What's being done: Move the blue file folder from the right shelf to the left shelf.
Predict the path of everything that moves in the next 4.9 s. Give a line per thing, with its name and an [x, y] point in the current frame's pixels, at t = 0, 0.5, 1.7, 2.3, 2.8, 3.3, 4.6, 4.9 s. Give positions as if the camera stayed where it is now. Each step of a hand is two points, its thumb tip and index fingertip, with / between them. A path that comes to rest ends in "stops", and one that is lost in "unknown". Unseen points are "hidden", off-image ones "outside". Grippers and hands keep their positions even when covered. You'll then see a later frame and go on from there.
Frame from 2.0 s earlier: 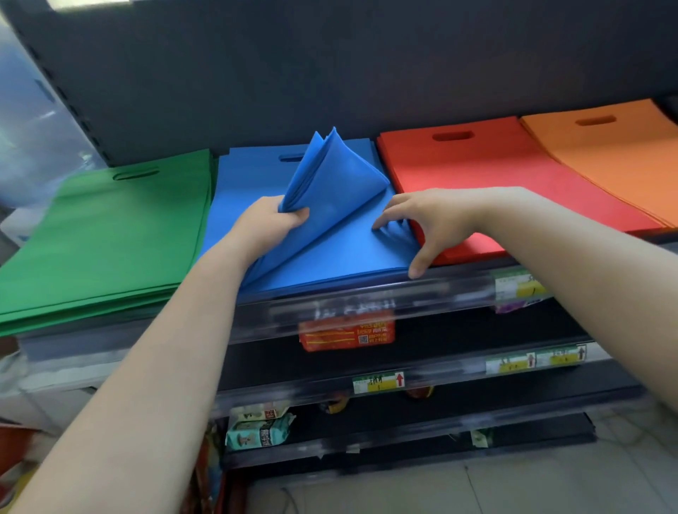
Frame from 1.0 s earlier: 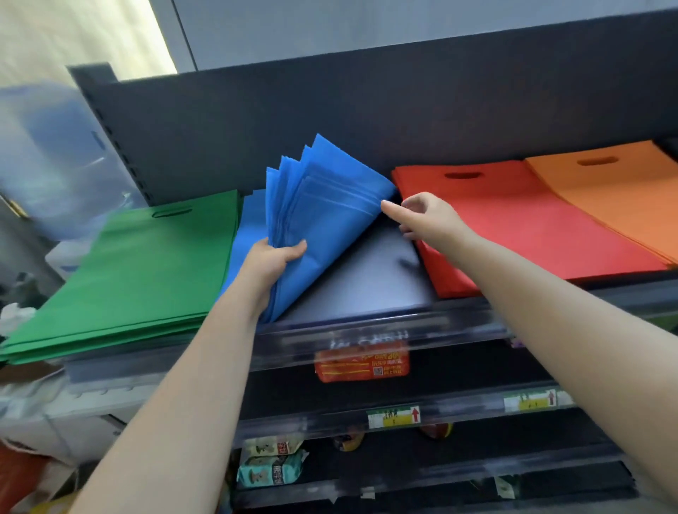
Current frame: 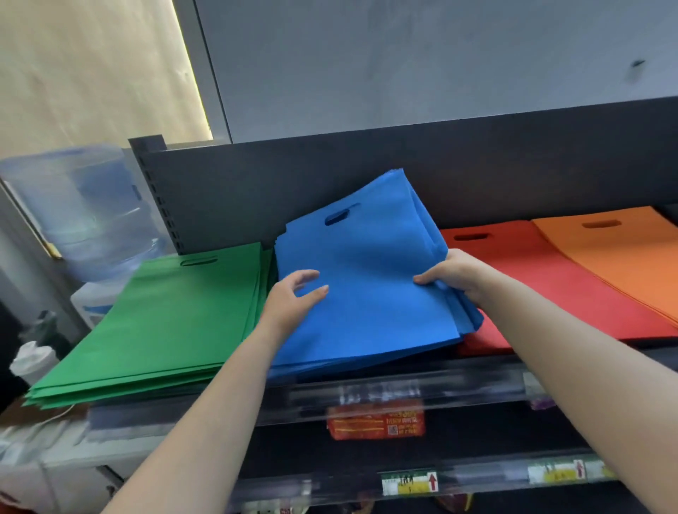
stack of blue bags: [366, 281] [353, 218] [333, 218] [341, 226] [344, 220] [341, 226] [345, 223] [347, 280]
left hand: [327, 287]/[323, 277] [286, 222]/[268, 200] [267, 177]/[256, 169] [275, 196]/[266, 185] [276, 218]/[263, 197] [277, 225]/[276, 204] [279, 259]/[278, 239] [284, 289]/[285, 282]
right hand: [412, 285]/[411, 271] [421, 233]/[420, 217] [390, 184]/[391, 169] [408, 204]/[407, 182] [407, 218]/[416, 173] [402, 222]/[401, 181] [413, 260]/[415, 231] [406, 292]/[404, 278]

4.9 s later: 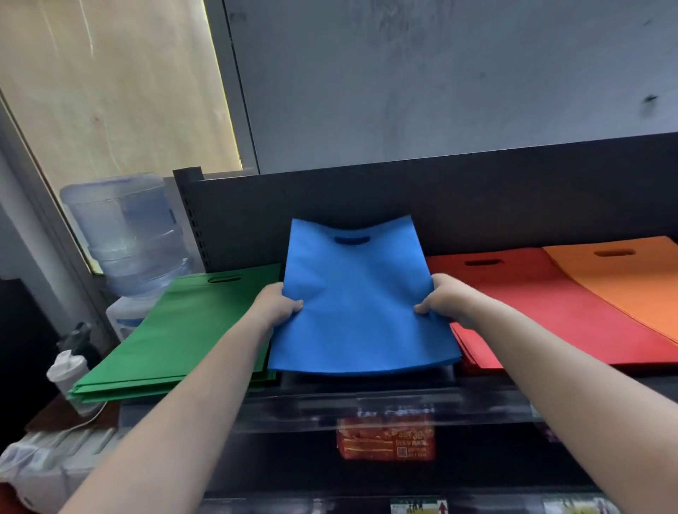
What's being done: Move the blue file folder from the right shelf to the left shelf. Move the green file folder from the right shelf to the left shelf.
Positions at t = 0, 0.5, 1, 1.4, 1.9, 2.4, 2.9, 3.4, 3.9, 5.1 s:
stack of blue bags: [359, 299] [361, 318] stops
stack of green bags: [191, 329] [191, 329] [191, 329] [191, 329] [191, 329] [191, 329] [189, 333] [183, 333] [164, 269] [167, 253]
left hand: [300, 306]/[302, 299] [306, 321]/[305, 321] [306, 315]/[296, 306] [370, 325]/[355, 306] [337, 315]/[327, 296] [223, 327]/[219, 312] [163, 327]/[148, 322] [154, 333]/[150, 332] [132, 273]/[107, 250] [131, 223]/[114, 211]
right hand: [415, 312]/[413, 299] [423, 312]/[427, 305] [412, 312]/[423, 298] [404, 322]/[414, 314] [363, 310]/[369, 294] [251, 330]/[264, 313] [246, 325]/[276, 305] [253, 314]/[280, 308] [245, 268]/[255, 252] [239, 221]/[250, 195]

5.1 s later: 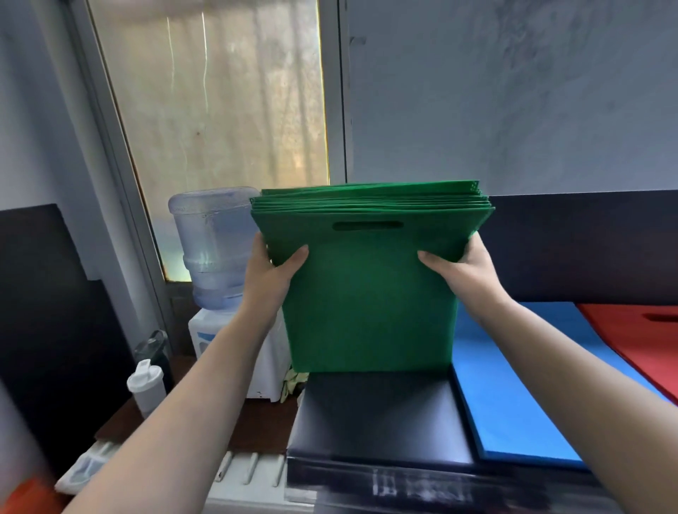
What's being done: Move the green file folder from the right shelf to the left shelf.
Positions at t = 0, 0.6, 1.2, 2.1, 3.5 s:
stack of green bags: [369, 286] [364, 273] [364, 287] [375, 271] [368, 367]
left hand: [301, 245]/[282, 230] [299, 235]/[284, 225] [304, 231]/[275, 207] [307, 245]/[297, 233] [317, 357]/[311, 356]
right hand: [419, 251]/[436, 223] [418, 233]/[429, 209] [426, 224]/[439, 158] [429, 261]/[439, 238] [417, 347]/[433, 327]

